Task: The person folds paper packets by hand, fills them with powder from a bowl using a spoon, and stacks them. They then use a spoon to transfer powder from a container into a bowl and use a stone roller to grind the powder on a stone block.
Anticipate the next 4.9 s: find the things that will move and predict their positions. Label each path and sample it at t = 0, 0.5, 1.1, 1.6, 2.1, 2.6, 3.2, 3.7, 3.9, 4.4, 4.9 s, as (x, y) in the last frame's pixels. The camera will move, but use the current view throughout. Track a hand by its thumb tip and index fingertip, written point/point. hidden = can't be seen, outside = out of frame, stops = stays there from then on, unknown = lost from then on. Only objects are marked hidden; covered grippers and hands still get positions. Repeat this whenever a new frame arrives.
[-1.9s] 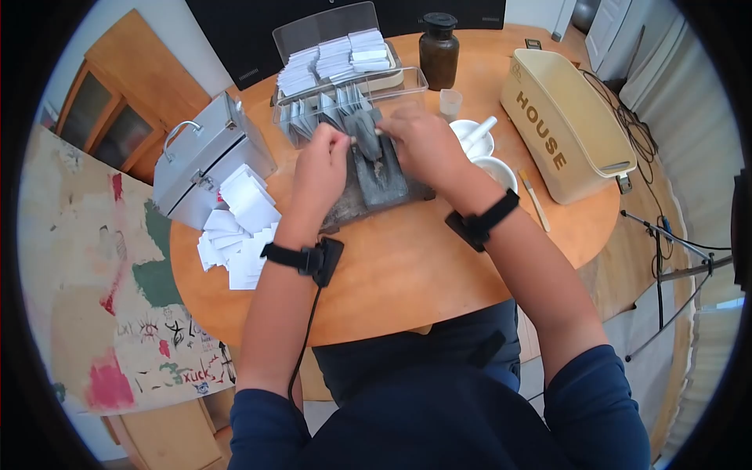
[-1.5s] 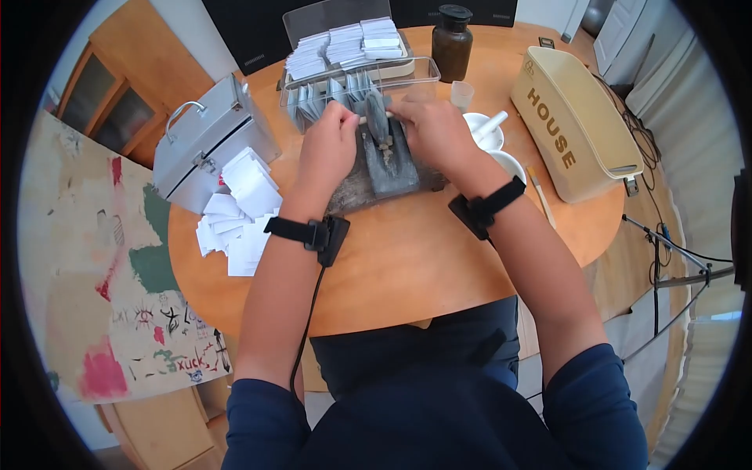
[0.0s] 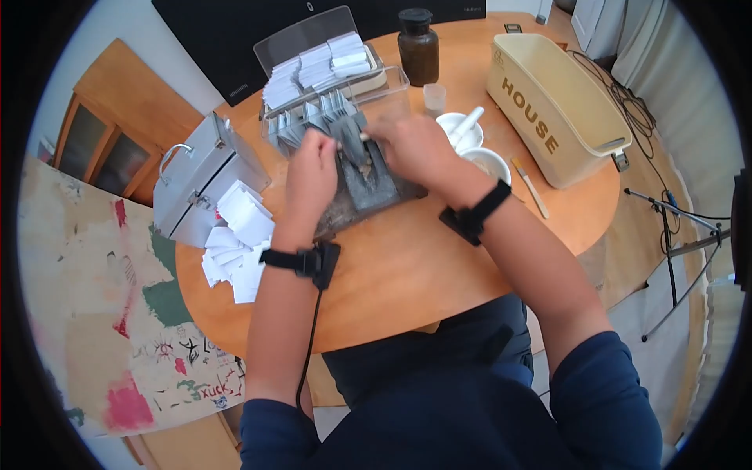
stone roller wheel with wooden axle: (351, 141) (354, 152) (353, 149) (354, 150) (357, 156) (351, 144) (352, 148) (352, 155) stops
left hand: (331, 140)/(325, 145) (333, 155)/(329, 161) (331, 151)/(326, 157) (331, 150)/(325, 156) (335, 156)/(327, 164) (333, 147)/(324, 151) (331, 150)/(325, 153) (328, 159)/(326, 163) (325, 155)/(324, 157) (327, 158)/(327, 162) (327, 161)/(326, 169)
right hand: (386, 143)/(372, 139) (387, 145)/(372, 141) (382, 143)/(371, 139) (381, 145)/(371, 141) (384, 146)/(370, 142) (379, 139)/(368, 137) (382, 143)/(370, 139) (388, 155)/(368, 146) (391, 155)/(370, 146) (395, 149)/(389, 141) (387, 150)/(389, 146)

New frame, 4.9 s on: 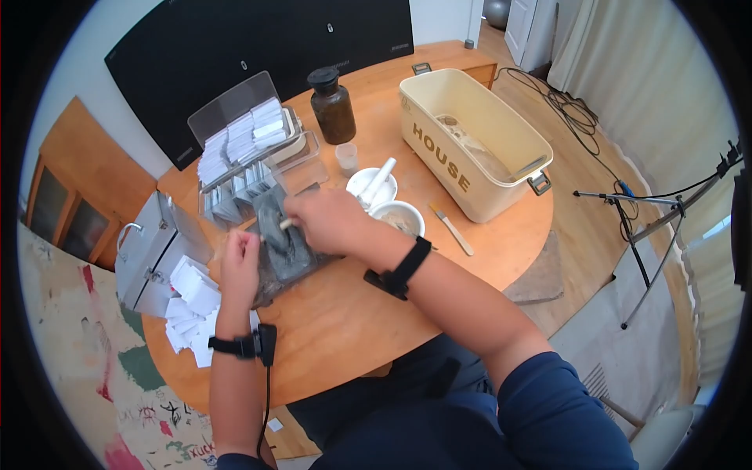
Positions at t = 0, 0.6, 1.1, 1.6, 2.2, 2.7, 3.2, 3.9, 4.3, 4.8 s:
stone roller wheel with wooden axle: (274, 230) (276, 228) (270, 237) (263, 245) (273, 237) (277, 235) (266, 240) (266, 236) (264, 244) (259, 231)
left hand: (254, 235)/(254, 242) (258, 233)/(258, 242) (253, 245)/(252, 254) (244, 250)/(245, 256) (251, 240)/(254, 244) (257, 245)/(260, 235) (245, 250)/(246, 246) (245, 245)/(248, 244) (240, 256)/(247, 261) (234, 242)/(239, 253)
right hand: (299, 221)/(301, 218) (296, 217)/(294, 214) (289, 225)/(289, 224) (281, 236)/(283, 235) (292, 230)/(295, 228) (290, 225)/(293, 224) (285, 231)/(286, 231) (283, 226)/(286, 226) (279, 234)/(283, 230) (275, 218)/(280, 218)

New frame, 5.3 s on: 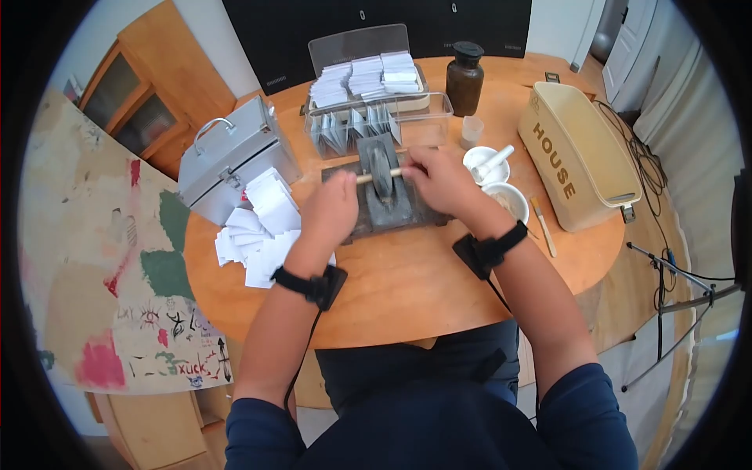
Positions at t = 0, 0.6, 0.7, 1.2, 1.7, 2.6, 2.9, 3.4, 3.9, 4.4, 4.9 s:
stone roller wheel with wooden axle: (381, 174) (379, 168) (381, 177) (377, 167) (381, 181) (380, 172) (377, 145) (372, 148) (379, 166) (376, 167) (380, 175)
left hand: (352, 179)/(348, 190) (351, 167)/(347, 184) (352, 179)/(347, 199) (349, 170)/(346, 188) (353, 181)/(346, 194) (351, 173)/(345, 188) (347, 146)/(342, 162) (344, 157)/(340, 168) (350, 170)/(344, 180) (350, 172)/(343, 183) (351, 178)/(343, 189)
right hand: (406, 172)/(409, 171) (405, 161)/(408, 163) (404, 162)/(405, 163) (404, 159)/(406, 160) (405, 171)/(408, 172) (405, 164)/(406, 165) (401, 140)/(404, 140) (395, 140)/(398, 139) (402, 161)/(405, 160) stops

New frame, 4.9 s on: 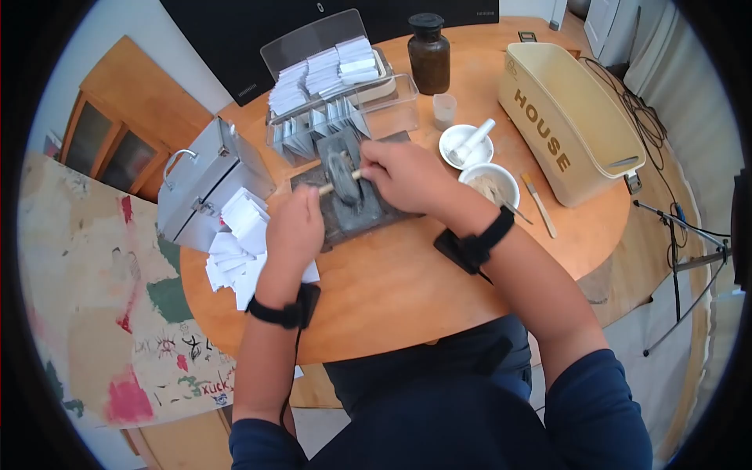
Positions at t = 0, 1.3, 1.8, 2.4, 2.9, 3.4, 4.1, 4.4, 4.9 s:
right hand: (365, 163)/(370, 163) (367, 175)/(371, 173) (368, 172)/(374, 169) (363, 165)/(369, 163) (367, 172)/(371, 171) (364, 165)/(369, 163) (367, 159)/(366, 157) (365, 161)/(355, 158) (370, 164)/(377, 165)

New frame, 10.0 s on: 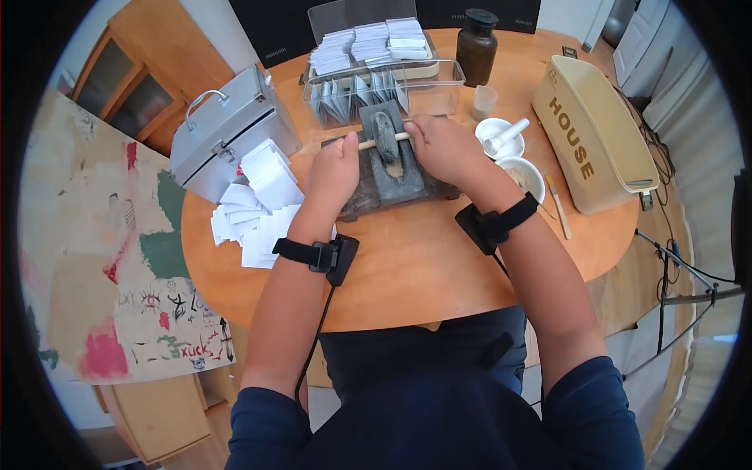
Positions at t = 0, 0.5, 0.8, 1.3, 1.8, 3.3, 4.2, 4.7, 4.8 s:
stone roller wheel with wooden axle: (385, 140) (389, 151) (388, 150) (391, 147) (384, 106) (390, 152) (387, 145) (384, 135) (386, 137)
left hand: (352, 135)/(351, 163) (355, 149)/(351, 173) (356, 149)/(352, 168) (359, 143)/(354, 160) (340, 98)/(339, 120) (352, 154)/(347, 174) (348, 145)/(348, 166) (347, 129)/(347, 152) (347, 130)/(347, 151)
right hand: (409, 125)/(417, 136) (412, 137)/(421, 148) (413, 141)/(423, 149) (414, 138)/(423, 147) (400, 97)/(405, 109) (408, 137)/(418, 144) (407, 133)/(414, 144) (402, 122)/(410, 132) (404, 126)/(411, 136)

